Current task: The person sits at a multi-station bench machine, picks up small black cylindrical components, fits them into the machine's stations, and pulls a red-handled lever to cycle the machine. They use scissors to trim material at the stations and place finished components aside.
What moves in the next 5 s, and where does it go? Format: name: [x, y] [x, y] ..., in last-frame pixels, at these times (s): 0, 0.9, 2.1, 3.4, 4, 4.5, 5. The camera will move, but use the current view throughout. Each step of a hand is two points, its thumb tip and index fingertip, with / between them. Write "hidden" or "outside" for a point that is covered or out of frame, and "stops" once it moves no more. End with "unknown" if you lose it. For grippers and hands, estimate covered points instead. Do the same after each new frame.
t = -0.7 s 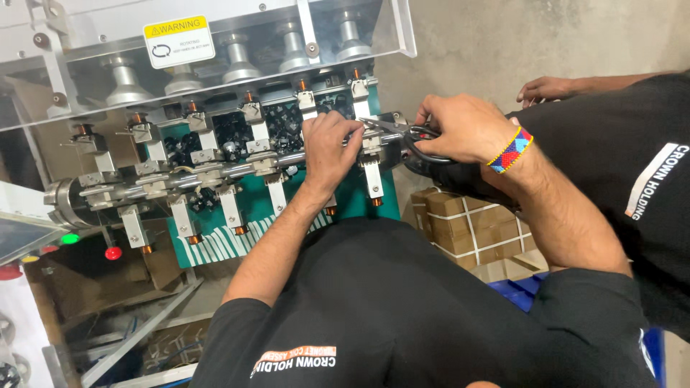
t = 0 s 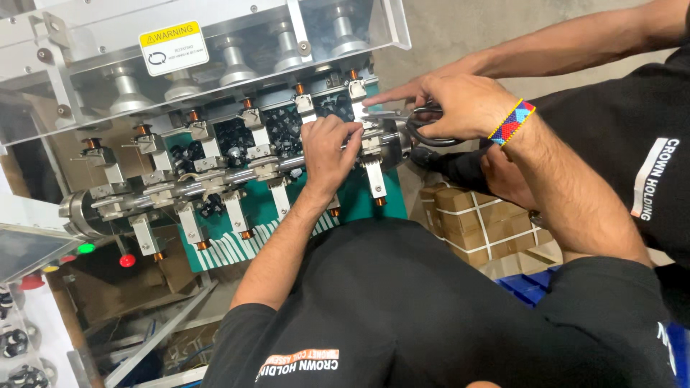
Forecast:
black-handled scissors: [415, 120] [411, 116] [458, 158] [260, 170] [176, 176] [213, 212] [244, 244]
left hand: [361, 132]/[359, 129] [364, 130]/[362, 127] [370, 97]/[359, 86] [127, 144]/[126, 143] [151, 156]/[148, 161] [111, 142]/[109, 139] [135, 164]/[129, 162]
right hand: [421, 132]/[428, 106] [422, 127]/[424, 98] [466, 172]/[467, 146] [273, 185]/[270, 151] [188, 190]/[186, 158] [221, 223]/[220, 196] [254, 255]/[253, 231]

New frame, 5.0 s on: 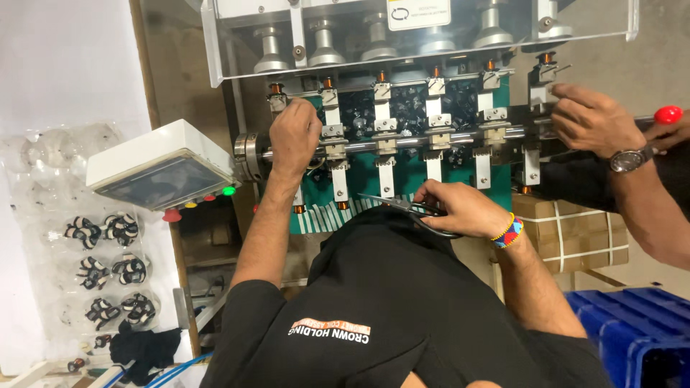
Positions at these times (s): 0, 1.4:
left hand: [315, 117]/[313, 114] [346, 115]/[343, 107]
right hand: [423, 221]/[420, 198] [409, 230]/[409, 204]

